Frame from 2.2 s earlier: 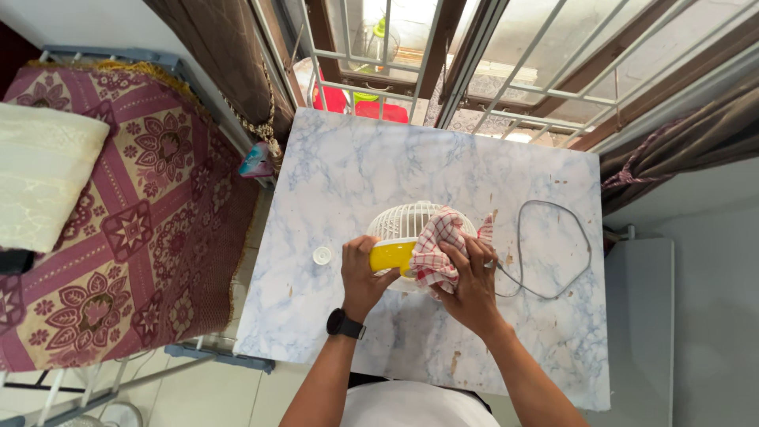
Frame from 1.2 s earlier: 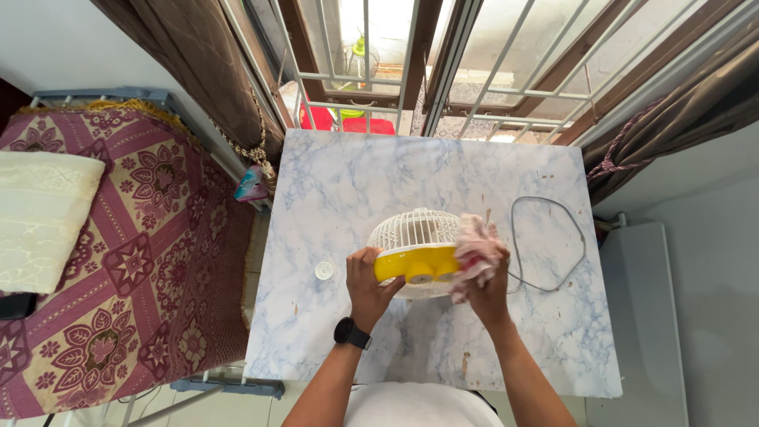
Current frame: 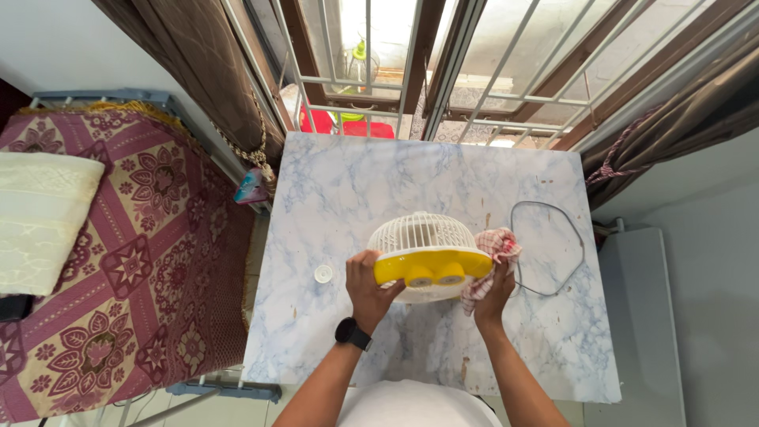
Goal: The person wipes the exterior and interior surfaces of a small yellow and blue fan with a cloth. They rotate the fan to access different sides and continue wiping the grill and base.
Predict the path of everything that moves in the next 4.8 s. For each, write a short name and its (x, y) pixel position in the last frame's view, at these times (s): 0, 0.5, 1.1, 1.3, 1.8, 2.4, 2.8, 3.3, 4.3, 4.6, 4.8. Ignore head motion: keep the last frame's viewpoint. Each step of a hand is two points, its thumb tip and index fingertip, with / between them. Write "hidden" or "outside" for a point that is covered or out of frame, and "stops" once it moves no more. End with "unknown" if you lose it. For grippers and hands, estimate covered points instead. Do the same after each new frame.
small yellow and blue fan: (427, 260) (414, 257) (427, 260) (421, 258) (418, 260) (419, 261) (428, 261) (429, 265) (418, 280) (424, 284) (422, 286)
red and white checkered cloth: (496, 256) (439, 237) (496, 255) (470, 240) (456, 248) (454, 252) (500, 268) (490, 249) (459, 280) (429, 299) (461, 260)
left hand: (408, 277)/(380, 252) (401, 274)/(376, 247) (408, 278)/(380, 251) (406, 277)/(380, 250) (408, 278)/(380, 251) (408, 278)/(380, 253) (410, 279)/(383, 253) (415, 278)/(390, 249) (402, 230)/(379, 228) (404, 236)/(385, 238) (405, 236)/(386, 237)
right hand: (505, 261)/(492, 256) (427, 257)/(441, 233) (499, 252)/(492, 248) (471, 245)/(473, 248) (449, 259)/(461, 245) (448, 265)/(465, 245) (488, 278)/(496, 268) (486, 250)/(486, 238) (445, 314)/(456, 290) (426, 329)/(431, 295) (460, 277)/(473, 253)

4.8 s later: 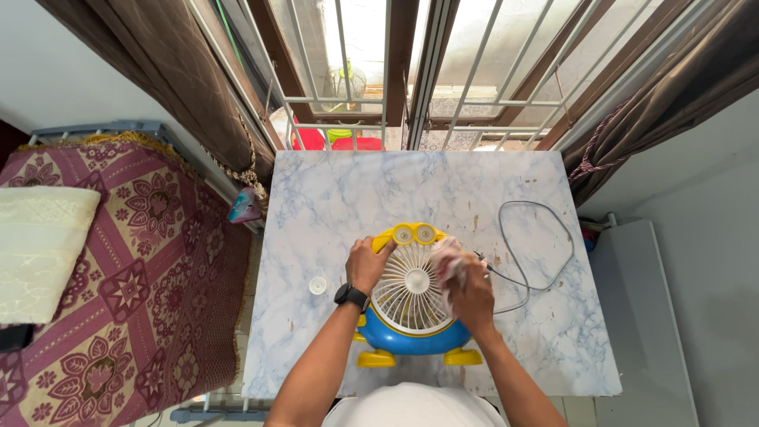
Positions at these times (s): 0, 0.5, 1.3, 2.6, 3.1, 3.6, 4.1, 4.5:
red and white checkered cloth: (451, 262) (446, 279) (444, 257) (423, 244) (414, 235) (375, 263) (419, 239) (441, 256)
left hand: (395, 242)/(377, 246) (392, 262)/(373, 235) (377, 276)/(358, 259) (379, 276)/(359, 259) (380, 278)/(361, 262) (377, 279)/(363, 264) (377, 273)/(359, 259) (378, 273)/(359, 258)
right hand: (451, 279)/(462, 254) (442, 306)/(450, 277) (448, 273)/(455, 257) (434, 256)/(430, 236) (415, 246)/(418, 226) (396, 281)/(379, 260) (428, 262)/(417, 233) (448, 276)/(453, 253)

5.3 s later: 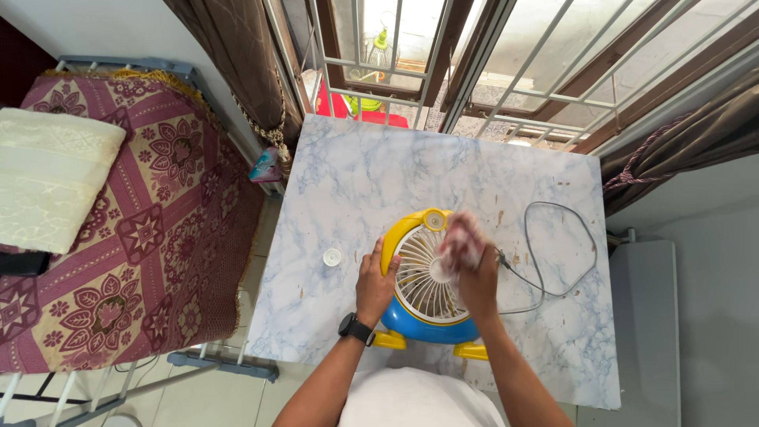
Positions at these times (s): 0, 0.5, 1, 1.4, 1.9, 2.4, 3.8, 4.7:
red and white checkered cloth: (461, 240) (387, 254) (473, 315) (446, 227) (477, 289) (394, 312) (390, 244) (419, 207)
left hand: (398, 258)/(380, 237) (358, 249)/(385, 251) (399, 261)/(375, 240) (394, 260)/(375, 242) (393, 259)/(375, 243) (397, 260)/(376, 244) (402, 287)/(375, 267) (404, 286)/(378, 266)
right hand: (459, 255)/(467, 241) (400, 278)/(389, 253) (491, 320)/(470, 306) (447, 247)/(449, 217) (472, 313)/(478, 285) (401, 341)/(377, 318) (402, 267)/(388, 240) (420, 224)/(416, 205)

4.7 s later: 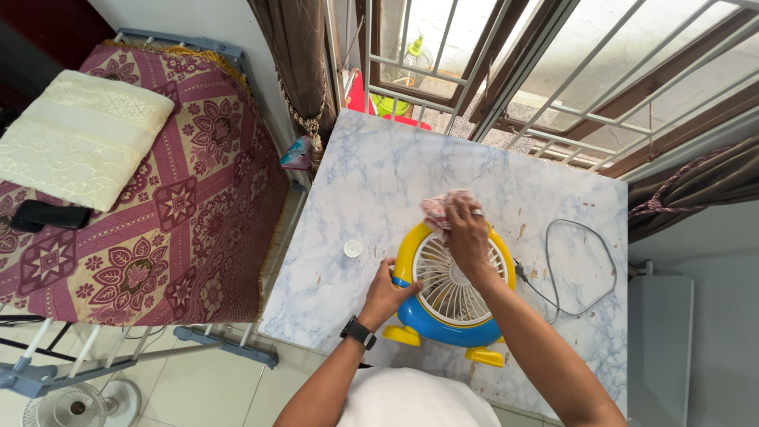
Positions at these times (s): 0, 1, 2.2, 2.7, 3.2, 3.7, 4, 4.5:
small yellow and blue fan: (455, 282) (454, 280) (444, 276) (436, 274) (434, 267) (437, 267) stops
red and white checkered cloth: (447, 210) (492, 304) (483, 313) (429, 315) (409, 314) (466, 296) (440, 311) (445, 311)
left hand: (422, 285)/(397, 262) (419, 281)/(395, 259) (409, 275)/(393, 266) (394, 278)/(385, 274) (391, 281)/(382, 277) (404, 286)/(388, 284) (400, 288)/(388, 285) (426, 229)/(412, 192)
right hand: (446, 227)/(444, 207) (495, 319)/(505, 295) (478, 321)/(496, 311) (420, 337)/(433, 314) (409, 344)/(410, 313) (452, 315)/(476, 297) (439, 336)/(446, 308) (446, 337)/(451, 309)

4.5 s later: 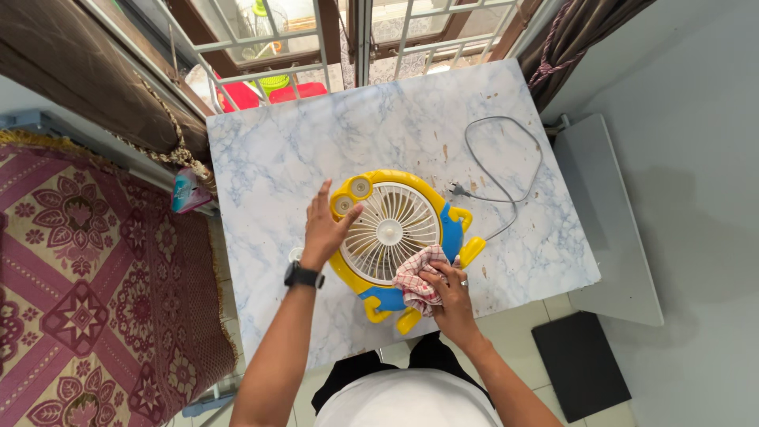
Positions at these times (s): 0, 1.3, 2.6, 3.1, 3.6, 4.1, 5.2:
small yellow and blue fan: (394, 238) (381, 247) (385, 252) (385, 252) (387, 253) (394, 239) (400, 235)
red and white checkered cloth: (419, 276) (431, 250) (391, 294) (423, 239) (444, 217) (419, 296) (408, 251)
left hand: (361, 211)/(328, 181) (351, 266)/(312, 272) (354, 268)/(314, 272) (354, 269)/(316, 272) (355, 267)/(318, 268) (359, 225)/(323, 213) (379, 265)/(334, 260)
right hand: (432, 298)/(423, 273) (425, 272)/(439, 245) (397, 319)/(389, 297) (411, 262)/(420, 237) (451, 233)/(453, 209) (422, 321)/(425, 291) (411, 285)/(420, 256)

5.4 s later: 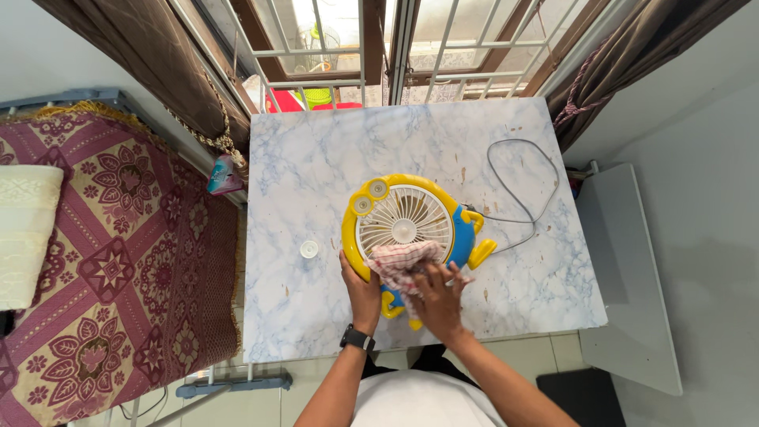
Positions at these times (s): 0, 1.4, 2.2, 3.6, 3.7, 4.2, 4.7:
red and white checkered cloth: (403, 266) (450, 205) (450, 236) (388, 193) (357, 221) (357, 213) (382, 271)
left hand: (378, 263)/(341, 251) (364, 237)/(343, 228) (360, 237)/(341, 228) (361, 242)/(342, 232) stops
right hand: (412, 295)/(416, 274) (443, 220)/(458, 200) (440, 269)/(451, 243) (385, 216)/(386, 196) (370, 247)/(357, 227) (365, 239)/(355, 219) (398, 300)/(384, 281)

